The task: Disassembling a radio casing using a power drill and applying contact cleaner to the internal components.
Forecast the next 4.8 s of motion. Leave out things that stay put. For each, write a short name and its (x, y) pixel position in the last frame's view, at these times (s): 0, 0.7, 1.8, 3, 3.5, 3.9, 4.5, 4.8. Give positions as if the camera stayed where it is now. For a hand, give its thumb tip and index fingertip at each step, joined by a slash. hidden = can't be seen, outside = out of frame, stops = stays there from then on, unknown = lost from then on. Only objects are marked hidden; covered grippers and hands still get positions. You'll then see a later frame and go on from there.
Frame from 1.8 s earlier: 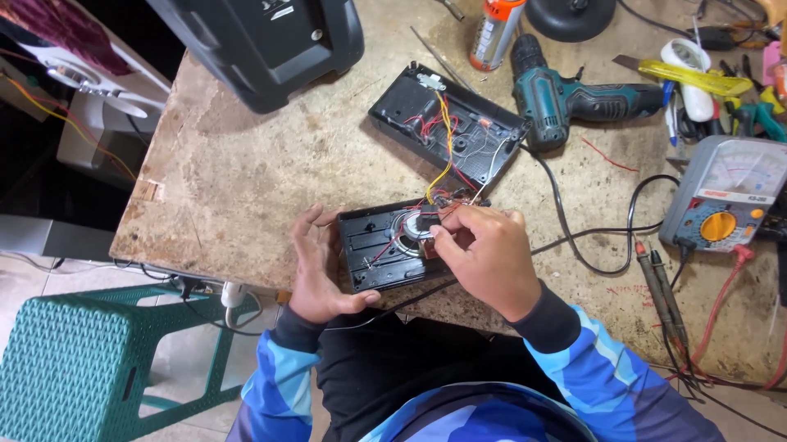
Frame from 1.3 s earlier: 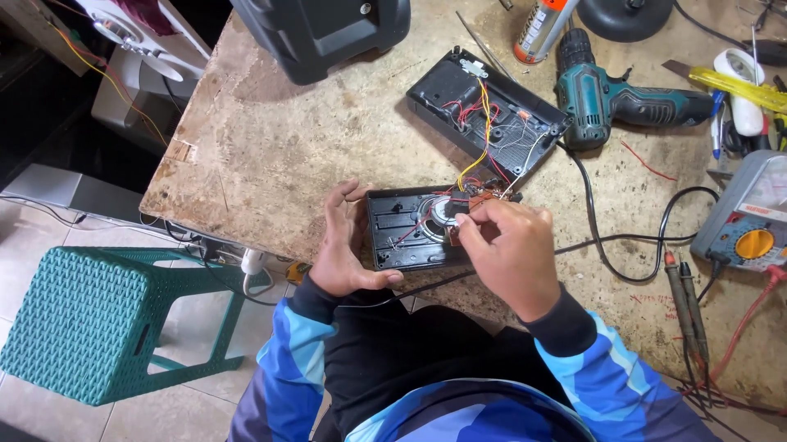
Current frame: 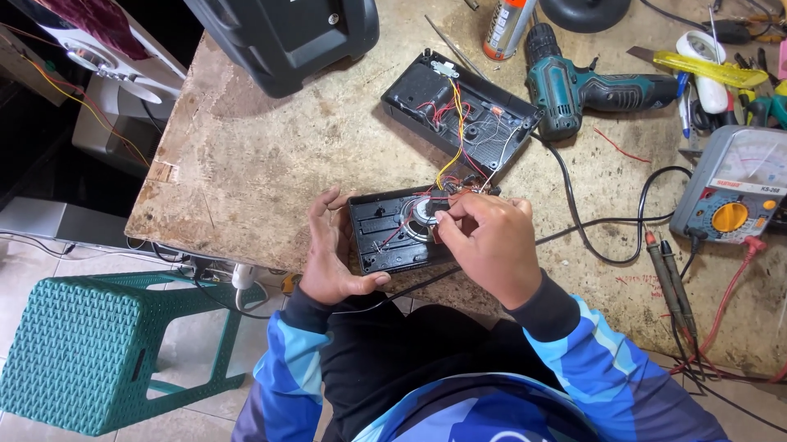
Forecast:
radio front half with speaker and circuit board: (413, 228) (412, 229) (415, 228) (428, 230) (430, 225) (422, 188) (411, 190) (395, 170)
black radio back half with antenna: (459, 113) (459, 113) (459, 113) (459, 113) (459, 113) (459, 113) (458, 112) (454, 97)
left hand: (380, 283)/(326, 190) (385, 284)/(330, 192) (389, 284)/(332, 193) (380, 279)/(326, 187) (375, 265)/(329, 183) (333, 176)/(332, 171) (330, 171)/(327, 180) (311, 140)/(328, 155)
right hand: (441, 215)/(448, 221) (441, 217)/(448, 224) (447, 214)/(454, 221) (556, 253)/(551, 254) (525, 246)/(524, 224) (519, 196)/(518, 171) (515, 138)/(546, 128) (511, 101)/(548, 84)

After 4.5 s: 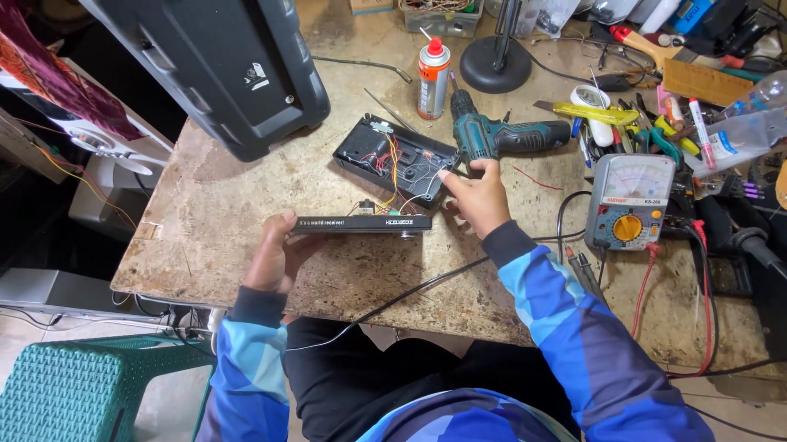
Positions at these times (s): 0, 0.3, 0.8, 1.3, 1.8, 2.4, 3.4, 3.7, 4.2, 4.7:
radio front half with speaker and circuit board: (362, 225) (345, 209) (331, 227) (340, 239) (361, 261) (358, 268) (350, 268) stops
black radio back half with antenna: (397, 160) (391, 148) (380, 154) (386, 176) (407, 193) (359, 192) (356, 192) stops
black power cord: (482, 260) (482, 260) (482, 260) (482, 260) (482, 260) (482, 260) (482, 260) (482, 260) (494, 248) (501, 240)
left hand: (290, 213)/(290, 222) (271, 189)/(290, 201) (259, 209)/(278, 218) (264, 222)/(278, 231) (293, 266)/(297, 238) (316, 317)/(291, 238) (322, 388)/(310, 372) (331, 381)/(308, 364) (292, 355)/(273, 348) (288, 203)/(260, 181)
right hand: (443, 176)/(471, 167) (432, 148)/(465, 133) (423, 164)/(436, 126) (429, 214)/(450, 173) (458, 225)/(475, 182) (419, 193)/(420, 149) (413, 205)/(412, 162) (428, 199)/(424, 158) (448, 175)/(437, 166) (435, 161)/(433, 154)

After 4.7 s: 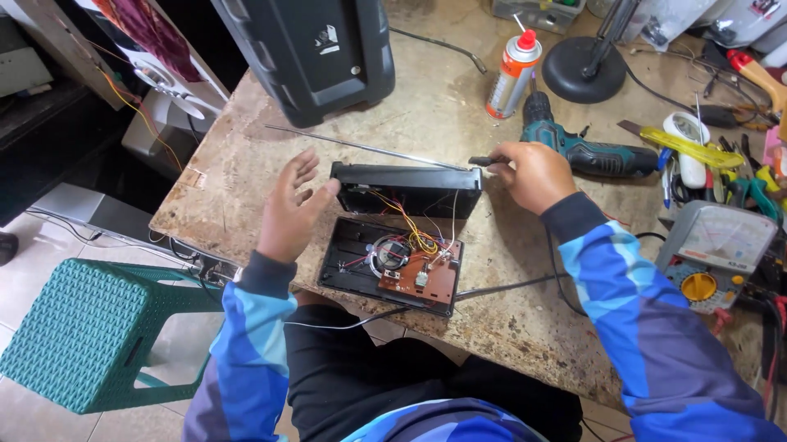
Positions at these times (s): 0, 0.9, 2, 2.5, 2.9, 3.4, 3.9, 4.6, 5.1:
black radio back half with antenna: (406, 192) (409, 198) (397, 215) (399, 214) (397, 216) (396, 213) (401, 215) (401, 179) (405, 175)
black power cord: (552, 270) (531, 252) (520, 241) (525, 250) (528, 254) (531, 255) (531, 256) (541, 253) (541, 253)
left hand: (338, 185)/(313, 154) (344, 208)/(345, 180) (327, 223)/(335, 226) (338, 231)/(340, 226) (332, 226)/(339, 220) (324, 223)/(339, 214) (336, 229)/(356, 212) (354, 196)/(344, 150) (346, 201)/(318, 156)
right hand: (497, 167)/(496, 159) (460, 124)/(456, 115) (412, 167)/(414, 175) (418, 175)/(422, 181) (408, 187)/(413, 187) (406, 190)/(408, 189) (403, 190)/(401, 193) (480, 148)/(477, 130) (489, 234)/(485, 217)

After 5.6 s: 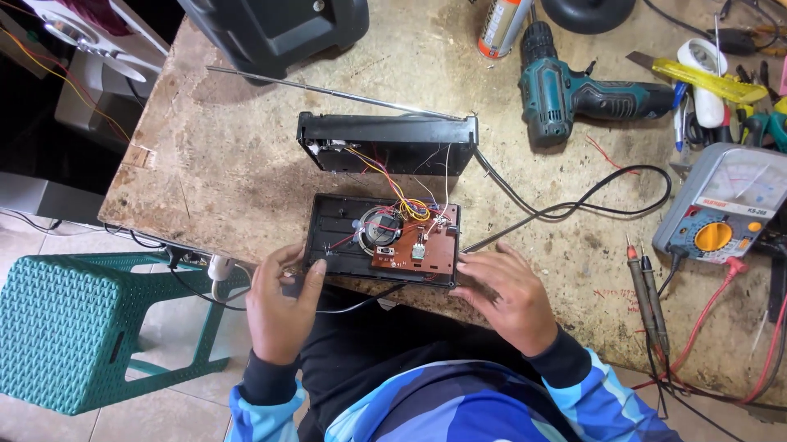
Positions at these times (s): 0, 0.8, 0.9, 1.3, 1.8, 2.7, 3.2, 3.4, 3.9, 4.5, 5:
radio front half with speaker and circuit board: (384, 241) (392, 236) (389, 222) (383, 199) (378, 198) (381, 201) (379, 202) (381, 204) (378, 203) (380, 240) (366, 241)
left hand: (321, 264)/(300, 248) (332, 261)/(306, 242) (326, 242)/(299, 220) (303, 213)/(292, 190) (308, 205)/(297, 185) (304, 198)/(289, 176) (305, 192)/(289, 188) (304, 196)/(289, 193) (306, 193)/(292, 190) (324, 265)/(310, 245) (326, 267)/(311, 245)
right hand: (455, 293)/(458, 271) (486, 237)/(480, 217) (480, 218)/(479, 202) (431, 217)/(452, 210) (437, 209)/(451, 208) (439, 203)/(448, 208) (435, 205)/(452, 206) (437, 206)/(450, 204) (439, 207)/(447, 204) (491, 228)/(486, 223) (394, 191)/(393, 191)

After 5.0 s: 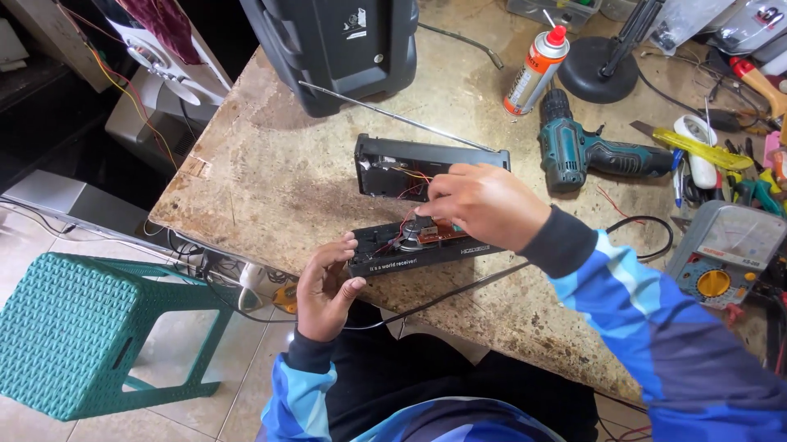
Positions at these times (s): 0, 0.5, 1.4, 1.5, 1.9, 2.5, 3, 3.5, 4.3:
radio front half with speaker and circuit board: (421, 246) (420, 250) (422, 252) (423, 253) (426, 226) (423, 214) (418, 218) stops
left hand: (364, 276)/(352, 256) (359, 277)/(350, 254) (360, 278)/(351, 255) (359, 276)/(351, 254) (356, 248)/(349, 235) (350, 213)/(351, 211) (349, 204)/(344, 204) (349, 205)/(334, 193) (341, 212)/(334, 207)
right hand: (435, 211)/(433, 212) (426, 227)/(441, 224) (434, 232)/(438, 228) (438, 227)/(435, 222) (502, 239)/(513, 230) (476, 224)/(484, 217) (470, 228)/(480, 220) (471, 229)/(470, 219) (466, 228)/(463, 222)

